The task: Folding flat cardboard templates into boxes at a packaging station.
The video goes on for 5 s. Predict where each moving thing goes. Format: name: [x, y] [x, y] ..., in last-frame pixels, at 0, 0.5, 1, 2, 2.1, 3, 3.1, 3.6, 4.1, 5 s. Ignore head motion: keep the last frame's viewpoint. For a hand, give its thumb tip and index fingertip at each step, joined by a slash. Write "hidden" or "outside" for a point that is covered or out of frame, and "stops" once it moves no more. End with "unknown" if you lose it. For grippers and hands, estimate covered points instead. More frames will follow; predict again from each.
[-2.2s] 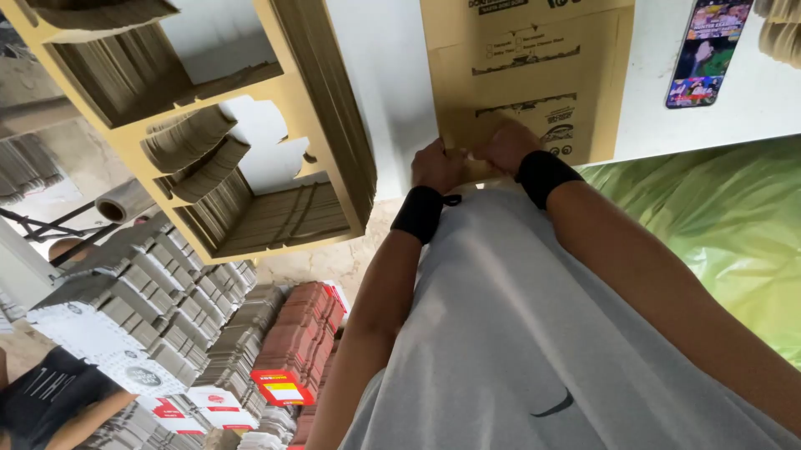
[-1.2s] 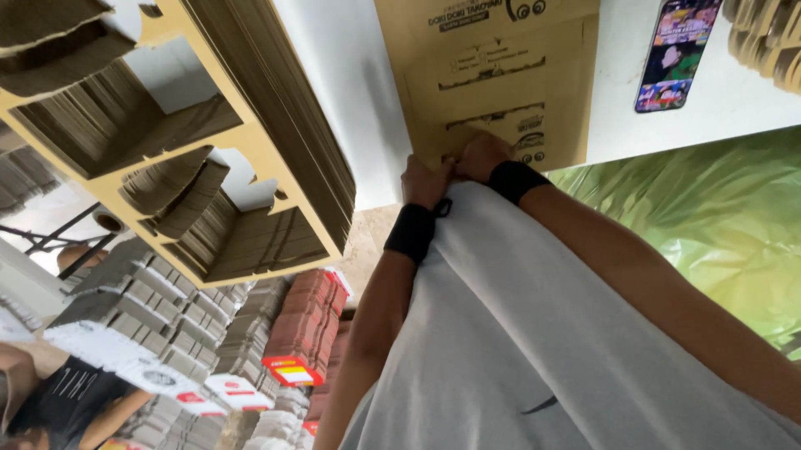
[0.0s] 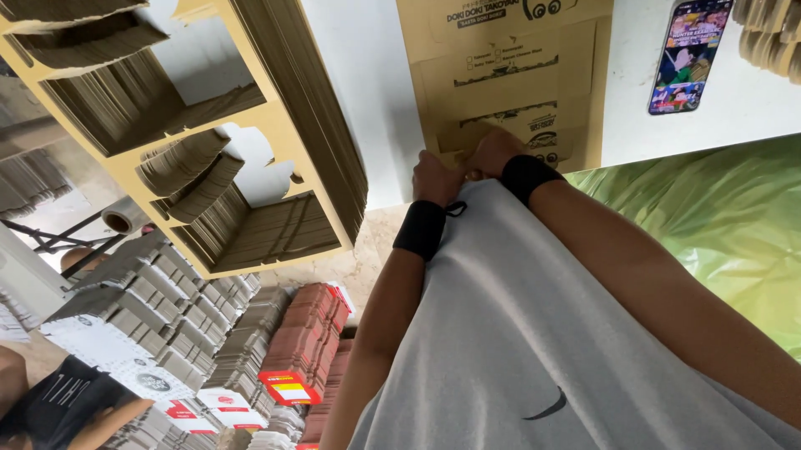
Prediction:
stack of printed brown die-cut cardboard sheets: [506, 72] [503, 77] [505, 66] [498, 34] [498, 38] [496, 38] [490, 43] [504, 57] [500, 62] [495, 63]
left hand: [464, 155]/[437, 163] [445, 128]/[418, 129] [439, 102]/[426, 116] [433, 105]/[420, 112] [436, 100]/[422, 112] [463, 132]/[442, 134] [437, 121]/[425, 134] [437, 122]/[423, 131] [431, 123]/[424, 132] [436, 137]/[421, 134]
right hand: [463, 173]/[482, 179] [452, 168]/[472, 172] [494, 115]/[494, 132] [443, 116]/[453, 125] [445, 121]/[454, 128] [459, 138]/[470, 140] [449, 129]/[464, 138] [447, 147]/[466, 163] [440, 148]/[462, 162] [441, 154]/[458, 166]

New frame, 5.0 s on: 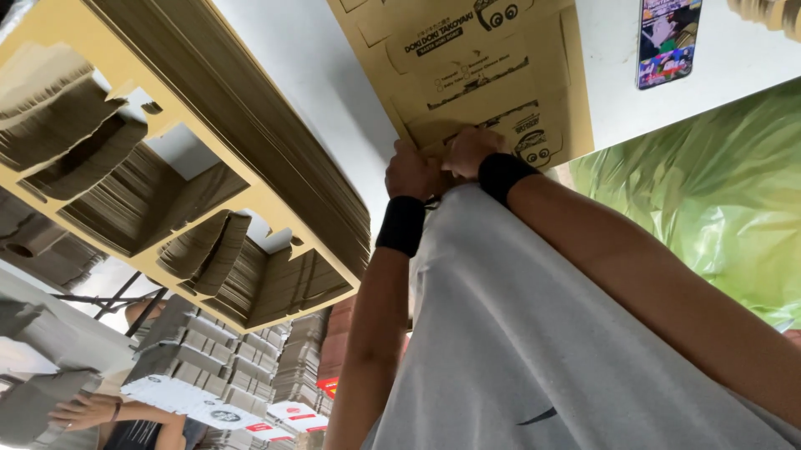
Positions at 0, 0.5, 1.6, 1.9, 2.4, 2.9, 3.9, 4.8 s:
stack of printed brown die-cut cardboard sheets: [471, 67] [450, 44] [460, 59] [465, 77] [481, 87] [475, 64] [468, 64] [462, 68]
left hand: [428, 157]/[412, 156] [428, 159]/[413, 158] [447, 172]/[414, 164] [457, 186]/[416, 172] [463, 206]/[431, 176] [510, 135]/[460, 94] [563, 129]/[495, 68] [566, 130]/[495, 68]
right hand: [437, 166]/[456, 175] [468, 167]/[470, 171] [436, 161]/[454, 169] [443, 159]/[458, 168] [589, 118]/[578, 123] [558, 124]/[558, 127] [570, 122]/[590, 130] [571, 121]/[572, 117]

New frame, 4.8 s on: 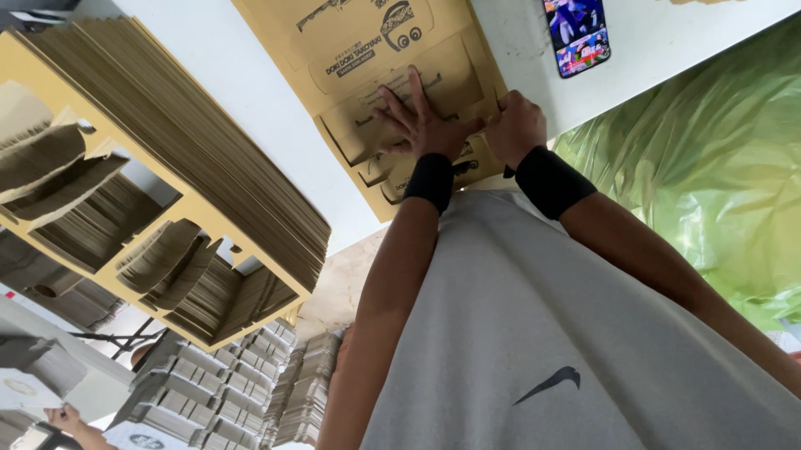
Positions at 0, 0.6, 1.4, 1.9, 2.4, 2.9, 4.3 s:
stack of printed brown die-cut cardboard sheets: [382, 75] [383, 75] [393, 89] [390, 88] [384, 86] [397, 77] [401, 80]
left hand: [488, 121]/[408, 70] [486, 123]/[410, 71] [419, 163]/[434, 86] [420, 162]/[432, 87] [449, 155]/[432, 84] [471, 148]/[442, 84] [462, 148]/[439, 82]
right hand: [499, 114]/[502, 112] [498, 123]/[501, 137] [508, 139]/[502, 146] [510, 141]/[505, 154] [471, 139]/[477, 154] [481, 123]/[483, 147] [485, 129]/[486, 142]

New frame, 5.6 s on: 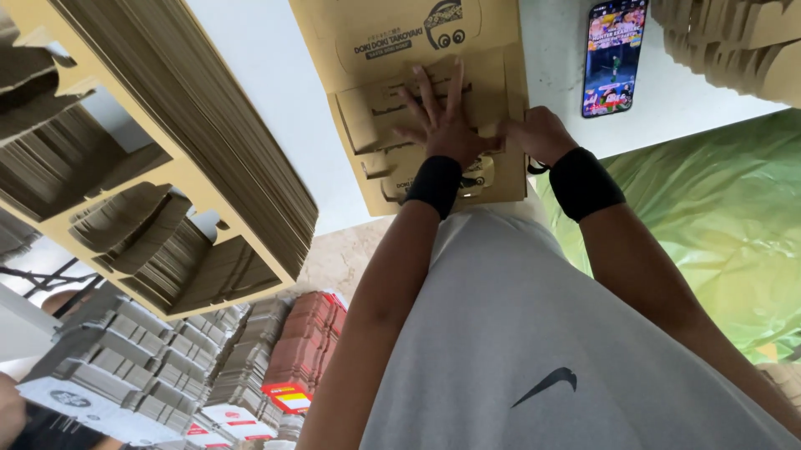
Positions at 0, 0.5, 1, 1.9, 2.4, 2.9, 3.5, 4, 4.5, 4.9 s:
stack of printed brown die-cut cardboard sheets: [419, 77] [417, 76] [419, 67] [425, 63] [428, 69] [430, 78] [429, 78] [423, 63] stops
left hand: [505, 143]/[457, 63] [499, 128]/[458, 62] [486, 131]/[460, 65] [497, 133]/[460, 55] [494, 138]/[462, 54] [390, 172]/[355, 169] [414, 123]/[359, 104] [504, 79]/[414, 17] [493, 77]/[410, 22] [474, 72]/[413, 30]
right hand: [497, 130]/[506, 139] [491, 125]/[510, 134] [481, 123]/[503, 137] [522, 94]/[519, 127] [519, 59]/[530, 82] [515, 55]/[541, 56] [503, 28]/[509, 38] [483, 38]/[499, 62] [487, 43]/[529, 58] [475, 54]/[481, 68]

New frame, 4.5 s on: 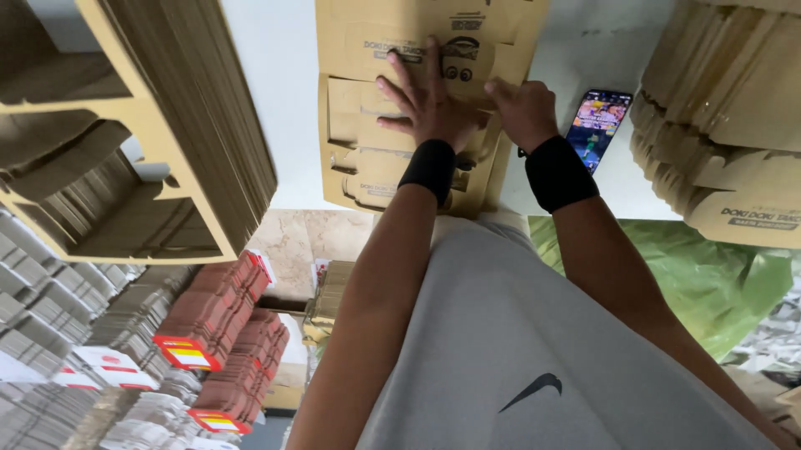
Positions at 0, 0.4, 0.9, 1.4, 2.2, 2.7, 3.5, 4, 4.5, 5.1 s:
stack of printed brown die-cut cardboard sheets: [423, 75] [422, 80] [422, 71] [441, 52] [451, 59] [429, 80] [421, 112] [414, 80] [416, 90] [419, 103]
bunch of brown takoyaki box blanks: hidden hidden hidden hidden hidden hidden [412, 141] [405, 129] [412, 141] [413, 157]
left hand: [483, 119]/[426, 41] [468, 109]/[425, 48] [464, 103]/[351, 57] [450, 116]/[367, 66] [463, 112]/[368, 64] [468, 112]/[360, 63] [423, 215]/[417, 212] [416, 225]/[405, 223] [428, 230]/[416, 221] [424, 220]/[422, 199]
right hand: [487, 84]/[519, 114] [475, 94]/[476, 107] [483, 68]/[485, 107] [479, 84]/[498, 85] [503, 84]/[510, 83] [473, 210]/[485, 201] [502, 222]/[493, 210] [427, 190]/[432, 187] [422, 191]/[428, 188] [429, 208]/[438, 202]

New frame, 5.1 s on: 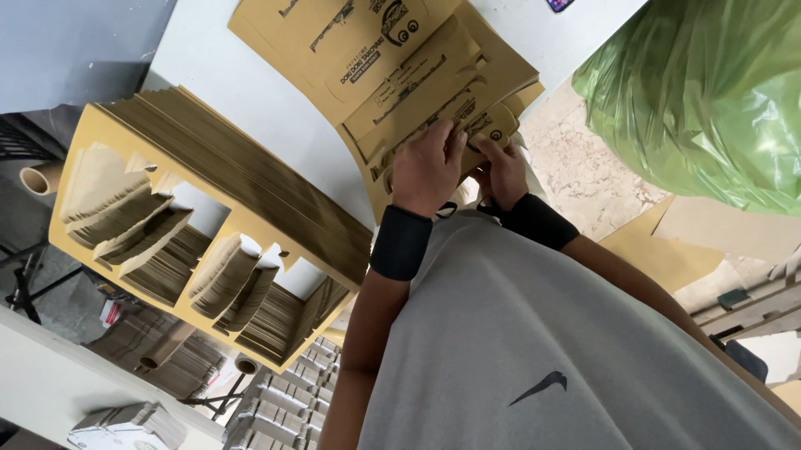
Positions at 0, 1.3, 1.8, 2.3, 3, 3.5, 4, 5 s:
stack of printed brown die-cut cardboard sheets: [382, 65] [370, 41] [373, 44] [403, 20] outside outside [405, 2] [420, 74]
bunch of brown takoyaki box blanks: [428, 112] hidden outside outside stops
left hand: [461, 133]/[451, 125] [471, 143]/[468, 146] [480, 159]/[472, 155] [440, 95]/[427, 107] unknown

